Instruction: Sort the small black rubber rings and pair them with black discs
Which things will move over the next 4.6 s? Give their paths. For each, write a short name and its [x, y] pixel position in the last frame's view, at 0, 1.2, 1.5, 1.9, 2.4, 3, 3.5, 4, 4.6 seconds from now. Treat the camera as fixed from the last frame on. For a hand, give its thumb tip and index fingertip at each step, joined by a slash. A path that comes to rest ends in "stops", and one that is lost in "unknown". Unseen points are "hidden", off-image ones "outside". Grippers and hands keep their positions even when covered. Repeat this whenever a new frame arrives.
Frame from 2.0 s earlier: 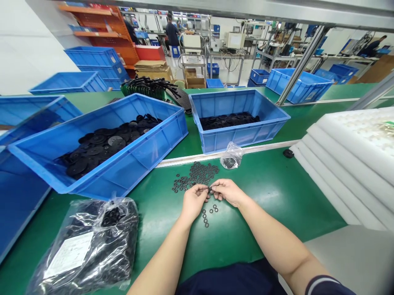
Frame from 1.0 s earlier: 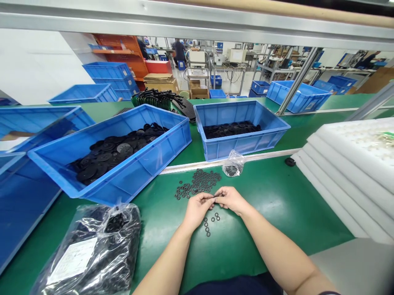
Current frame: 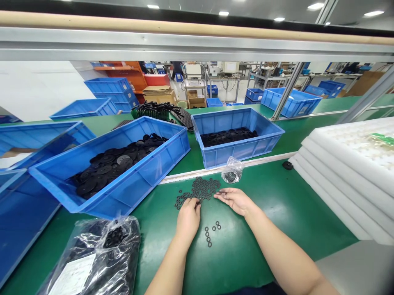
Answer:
small black rubber ring: [219, 227] [211, 206] [211, 206] [213, 206] [214, 207] hidden hidden hidden hidden
left hand: [198, 205]/[202, 204] [214, 206]/[211, 206] [213, 207]/[212, 204] [214, 209]/[215, 206] [215, 208]/[215, 206] [214, 214]/[214, 210] [211, 205]/[212, 207] [216, 208]/[215, 207] [205, 208]/[206, 209]
right hand: [222, 197]/[222, 192] [215, 203]/[216, 202] [212, 208]/[214, 206] [213, 207]/[216, 205] [214, 206]/[216, 204] [220, 195]/[222, 193] [214, 205]/[215, 204] [213, 208]/[217, 206] [232, 180]/[231, 175]

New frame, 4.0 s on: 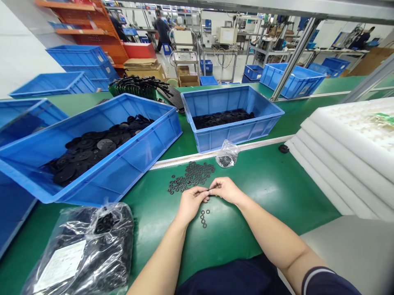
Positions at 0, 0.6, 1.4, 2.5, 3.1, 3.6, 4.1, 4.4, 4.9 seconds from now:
small black rubber ring: hidden hidden hidden [205, 192] [204, 192] [205, 192] [204, 190] [206, 191] [191, 191]
left hand: [210, 192]/[209, 191] [199, 192]/[199, 193] [207, 210]/[210, 210] [206, 189]/[205, 191] [205, 189]/[203, 190] [205, 190]/[204, 189] [206, 190]/[205, 188] [207, 191]/[206, 189] [195, 192]/[194, 191]
right hand: [207, 192]/[211, 190] [226, 164]/[226, 159] [227, 171]/[225, 169] [228, 168]/[229, 169] [212, 182]/[213, 183] [211, 182]/[210, 184] [206, 188]/[207, 190] [213, 181]/[214, 182] [224, 172]/[223, 170]

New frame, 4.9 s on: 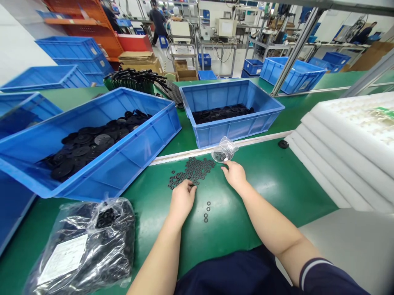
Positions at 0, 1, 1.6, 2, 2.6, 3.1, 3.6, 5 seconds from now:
small black rubber ring: [208, 209] [208, 209] [208, 209] [208, 209] [207, 208] [204, 185] [207, 185] hidden
small black rubber ring: [209, 203] [206, 186] [204, 183] hidden hidden hidden hidden hidden
left hand: [195, 187]/[194, 186] [205, 183]/[204, 186] unknown
right hand: [223, 167]/[222, 165] [208, 183]/[206, 185] [205, 183]/[206, 183] [209, 174]/[213, 175] [213, 175]/[214, 174] [208, 183]/[209, 181] [203, 188]/[207, 187] [213, 174]/[214, 173]

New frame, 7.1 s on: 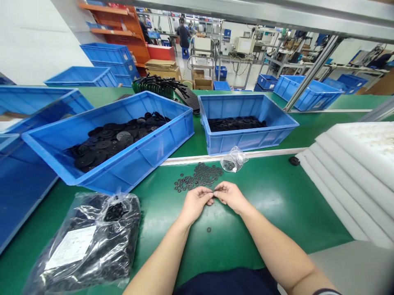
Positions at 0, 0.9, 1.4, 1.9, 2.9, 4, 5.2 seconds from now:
small clear plastic bag of rings: [233, 161] [233, 161] [233, 161] [233, 161] [233, 161] [237, 162] [253, 165]
blue bin of black discs: [245, 124] [245, 124] [245, 124] [245, 124] [245, 124] [258, 117] [259, 124]
small black rubber ring: [209, 229] [213, 214] [215, 206] [216, 193] [215, 194] hidden hidden
left hand: [215, 194]/[212, 194] [210, 229]/[216, 230] [217, 203]/[216, 203] [217, 194]/[213, 193] [215, 198]/[215, 196] [221, 148]/[223, 150] [123, 193]/[130, 189]
right hand: [215, 193]/[217, 190] [223, 181]/[223, 181] [222, 184]/[224, 182] [218, 191]/[218, 189] [214, 195]/[217, 193] [233, 170]/[227, 166] [245, 175]/[244, 172]

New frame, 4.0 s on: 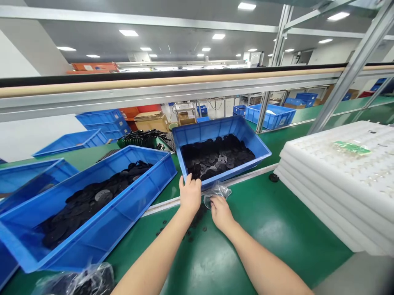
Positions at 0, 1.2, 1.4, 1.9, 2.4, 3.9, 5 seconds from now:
small clear plastic bag of rings: [217, 194] [235, 192] [230, 190] [225, 190] [227, 200] [221, 193] [222, 198]
handful of small black rings: hidden hidden outside [129, 263] [219, 195] hidden hidden
left hand: [196, 186]/[199, 186] [91, 267]/[101, 258] outside [135, 262]/[136, 263] [224, 193]/[220, 194] [218, 196]/[217, 196] [113, 278]/[98, 280]
right hand: [214, 204]/[209, 200] [228, 205]/[228, 202] [229, 204]/[226, 199] [229, 201]/[224, 197] [234, 207]/[233, 204] [222, 205]/[222, 201] [222, 204]/[225, 202]

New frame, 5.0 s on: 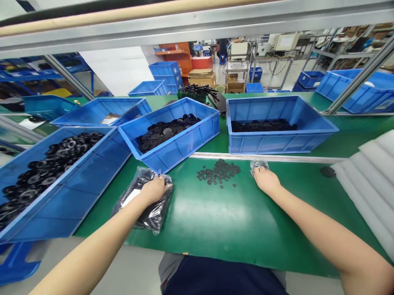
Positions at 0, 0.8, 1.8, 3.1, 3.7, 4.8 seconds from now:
small clear plastic bag of rings: [259, 167] [264, 168] [269, 169] stops
left hand: [172, 183]/[164, 180] [167, 181]/[165, 183] [168, 171]/[168, 176] [232, 181]/[231, 183] [232, 181]/[229, 188] [234, 183]/[232, 190]
right hand: [256, 172]/[259, 173] [261, 176]/[259, 175] [264, 170]/[269, 177] [242, 179]/[242, 178] [232, 186]/[235, 186] [233, 188]/[234, 187]

